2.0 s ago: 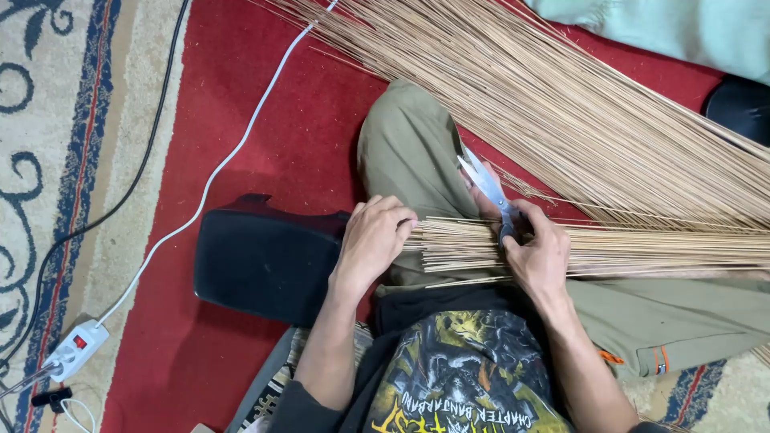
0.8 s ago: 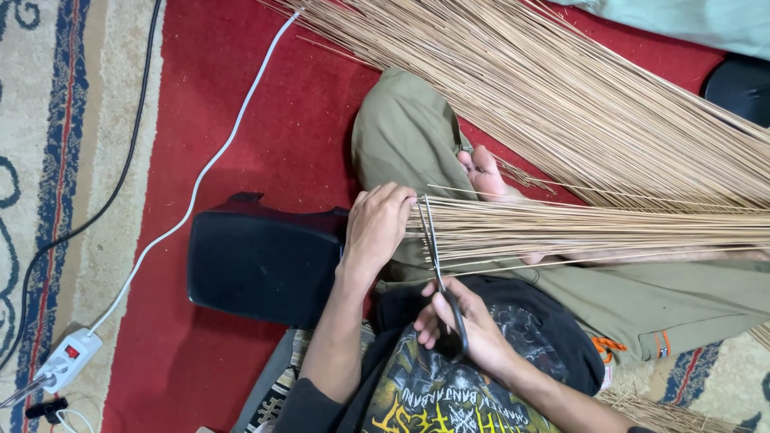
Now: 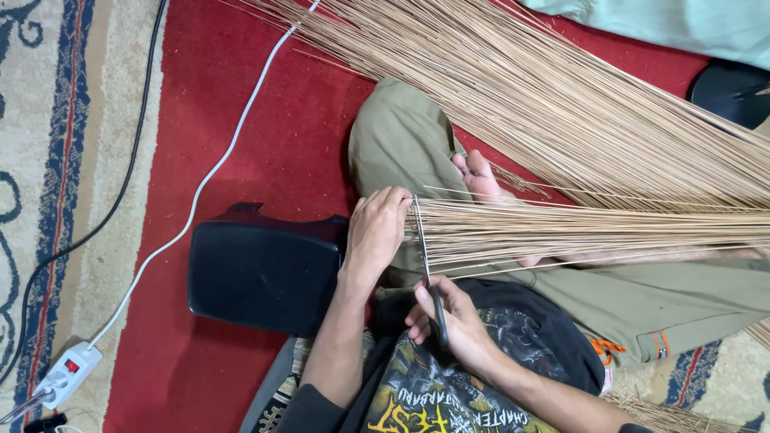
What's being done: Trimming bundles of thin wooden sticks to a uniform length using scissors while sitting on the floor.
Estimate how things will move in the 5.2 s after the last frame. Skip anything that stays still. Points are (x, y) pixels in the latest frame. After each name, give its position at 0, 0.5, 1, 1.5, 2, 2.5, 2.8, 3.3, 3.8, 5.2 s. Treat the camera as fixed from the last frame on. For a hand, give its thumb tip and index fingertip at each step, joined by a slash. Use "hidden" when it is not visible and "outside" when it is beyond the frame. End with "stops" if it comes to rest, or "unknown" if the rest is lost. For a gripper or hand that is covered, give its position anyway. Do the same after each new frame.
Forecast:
black-handled scissors: (430, 277) (425, 257) (424, 249) (424, 248) (424, 248) (425, 249) (425, 248) (426, 245) (422, 245) (549, 195)
left hand: (407, 201)/(406, 200) (410, 202)/(410, 200) (412, 203)/(412, 203) (412, 203)/(412, 203) (412, 203)/(417, 201) (419, 203)/(421, 201) (420, 210)/(422, 209) (419, 215)/(422, 214) (421, 206)/(424, 203) (520, 216)/(537, 197)
right hand: (420, 288)/(412, 291) (415, 263)/(409, 267) (414, 255)/(411, 259) (415, 255)/(409, 257) (410, 258)/(410, 262) (410, 261)/(412, 266) (408, 259)/(413, 263) (407, 259)/(413, 262) (406, 261)/(411, 265) (512, 225)/(528, 204)

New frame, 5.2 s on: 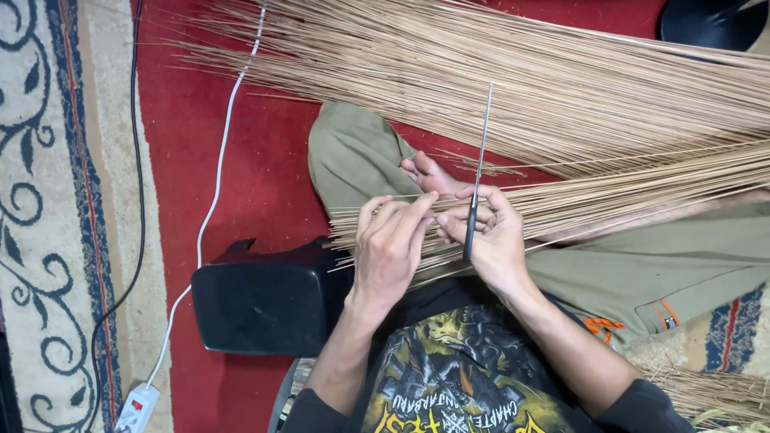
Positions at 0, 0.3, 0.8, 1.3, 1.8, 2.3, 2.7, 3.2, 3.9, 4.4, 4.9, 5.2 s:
black-handled scissors: (478, 183) (515, 167) (497, 142) (488, 140) (492, 141) (502, 155) (499, 165) (517, 197) (527, 173) (557, 190) (527, 172) (503, 164)
small bundle of thin wooden sticks: (565, 207) (565, 207) (565, 207) (565, 207) (565, 207) (582, 208) (582, 207) (577, 252) (582, 226) (584, 230) (560, 216) (544, 210)
left hand: (429, 216)/(437, 194) (471, 195)/(486, 181) (477, 170)/(491, 156) (467, 176)/(479, 163) (471, 164)/(480, 151) (523, 259)/(502, 194) (504, 224)/(505, 211) (523, 268)/(527, 266) (503, 250)/(508, 240) (509, 254)/(524, 222) (490, 273)/(481, 211) (378, 231)/(371, 204)
right hand: (442, 221)/(459, 196) (481, 200)/(499, 177) (507, 172)/(503, 144) (500, 169)/(493, 148) (501, 171)/(499, 146) (506, 184)/(507, 166) (503, 197)/(505, 176) (518, 232)/(525, 211) (540, 200)/(537, 178) (567, 224)/(562, 202) (528, 211)/(528, 182) (504, 203)/(506, 172)

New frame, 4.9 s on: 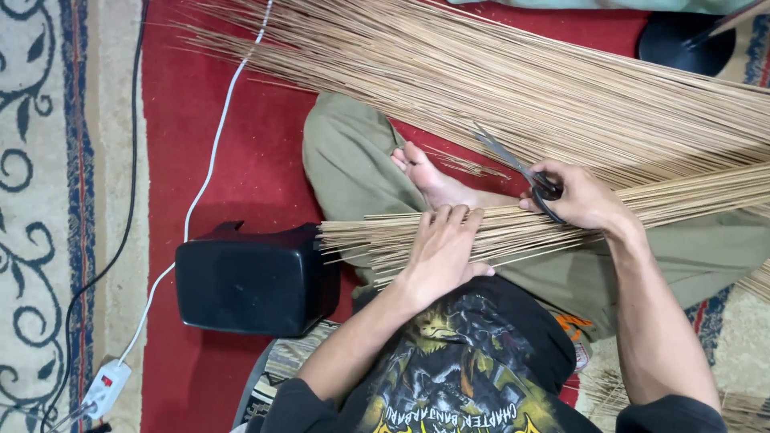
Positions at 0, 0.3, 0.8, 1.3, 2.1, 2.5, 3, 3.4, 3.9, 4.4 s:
black-handled scissors: (526, 174) (504, 165) (457, 181) (395, 237) (387, 271) (387, 270) (384, 266) (378, 258) (369, 249) (370, 249)
small bundle of thin wooden sticks: (553, 221) (536, 215) stops
left hand: (483, 272)/(479, 210) (377, 222)/(372, 194) (351, 204)/(358, 194) (351, 200)/(355, 195) (357, 197)/(357, 195) (352, 195)/(353, 198) (353, 195)/(355, 195) stops
right hand: (524, 213)/(526, 184) (502, 203)/(505, 173) (432, 218)/(446, 180) (375, 272)/(384, 245) (369, 286)/(377, 282) (374, 277)/(378, 280) (372, 273)/(376, 277) (367, 266)/(369, 273) (353, 258)/(360, 264) (355, 258)/(362, 264)

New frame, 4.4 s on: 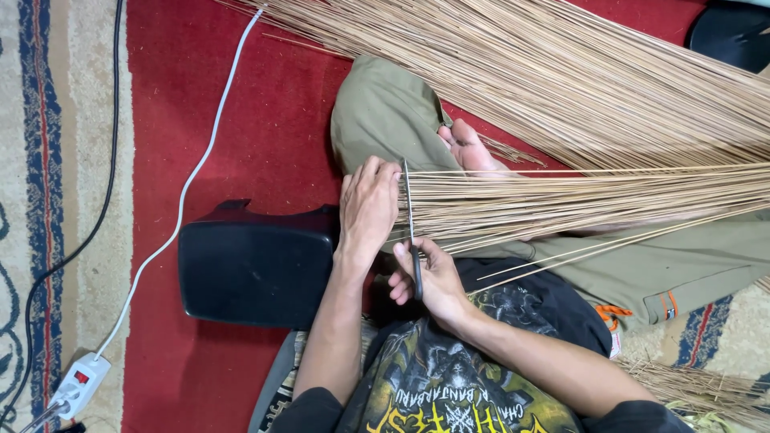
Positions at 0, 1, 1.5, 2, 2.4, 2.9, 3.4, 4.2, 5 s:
black-handled scissors: (411, 236) (423, 252) (427, 248) (429, 255) (429, 253) (450, 244) (527, 197) (552, 144) (551, 147)
small bundle of thin wooden sticks: (577, 201) (584, 193) (580, 196) (576, 196) (576, 197) (570, 196) (592, 211) stops
left hand: (397, 175)/(398, 175) (406, 193)/(411, 179) (418, 212)/(423, 209) (424, 229)/(427, 225) (424, 224)/(425, 225) (426, 223)/(430, 219) (486, 226)/(490, 223) (518, 169)/(516, 171) (507, 172)/(512, 161)
right hand: (399, 245)/(399, 251) (409, 274)/(403, 263) (417, 267)/(407, 257) (414, 276)/(405, 266) (411, 279)/(408, 277) (423, 267)/(423, 254) (488, 225)/(502, 201) (550, 175)/(552, 148) (546, 173)/(551, 147)

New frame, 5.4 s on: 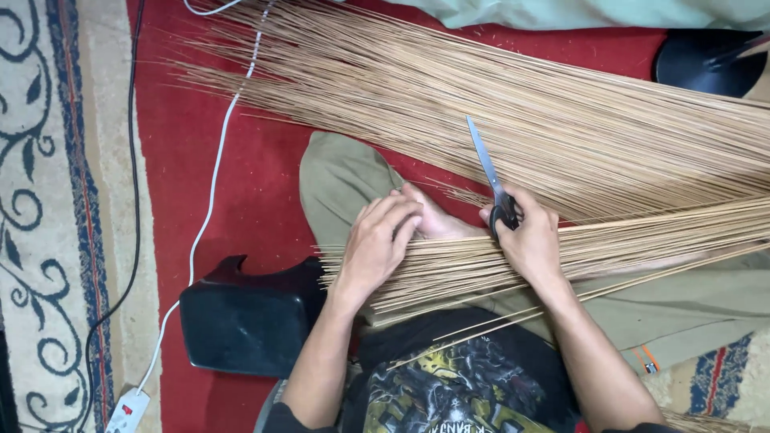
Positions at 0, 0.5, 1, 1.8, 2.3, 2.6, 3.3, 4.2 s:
black-handled scissors: (496, 185) (443, 183) (412, 222) (370, 310) (361, 287) (359, 277) (362, 269) (369, 267)
small bundle of thin wooden sticks: (559, 250) (550, 243) (558, 236) stops
left hand: (415, 221)/(423, 210) (341, 235)/(352, 226) (337, 232)/(345, 221) (331, 227)/(337, 212) (332, 224)/(335, 205) (337, 222)/(314, 186) (347, 221)/(331, 187) (343, 224)/(353, 215)
right hand: (484, 213)/(496, 190) (436, 213)/(446, 186) (396, 254)/(403, 222) (359, 323)/(360, 329) (347, 299)/(350, 303) (342, 288)/(351, 288) (345, 277)/(354, 278) (355, 279)/(358, 277)

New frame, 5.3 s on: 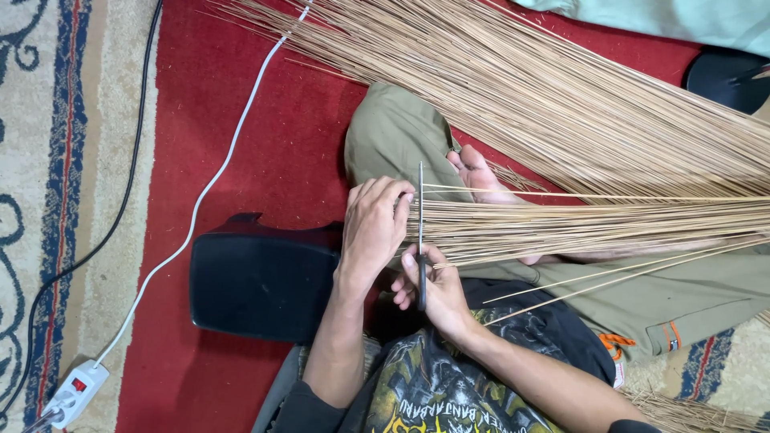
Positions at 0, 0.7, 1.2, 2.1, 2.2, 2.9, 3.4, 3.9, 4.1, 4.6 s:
black-handled scissors: (421, 242) (421, 235) (421, 236) (424, 239) (425, 240) (423, 246) (453, 248) (585, 181) (610, 177) (586, 175)
left hand: (409, 197)/(412, 193) (411, 198)/(413, 193) (411, 195)/(412, 192) (418, 208)/(420, 209) (419, 209)/(421, 209) (405, 192)/(410, 192) (403, 182)/(411, 178) (525, 201)/(541, 190) (555, 200)/(572, 191) (543, 189)/(543, 196)
right hand: (408, 255)/(405, 254) (410, 244)/(403, 244) (408, 248)/(403, 251) (410, 245)/(404, 250) (410, 246)/(405, 254) (412, 255)/(400, 261) (430, 273)/(420, 263) (537, 213)/(554, 186) (561, 204)/(579, 183) (572, 191)/(580, 180)

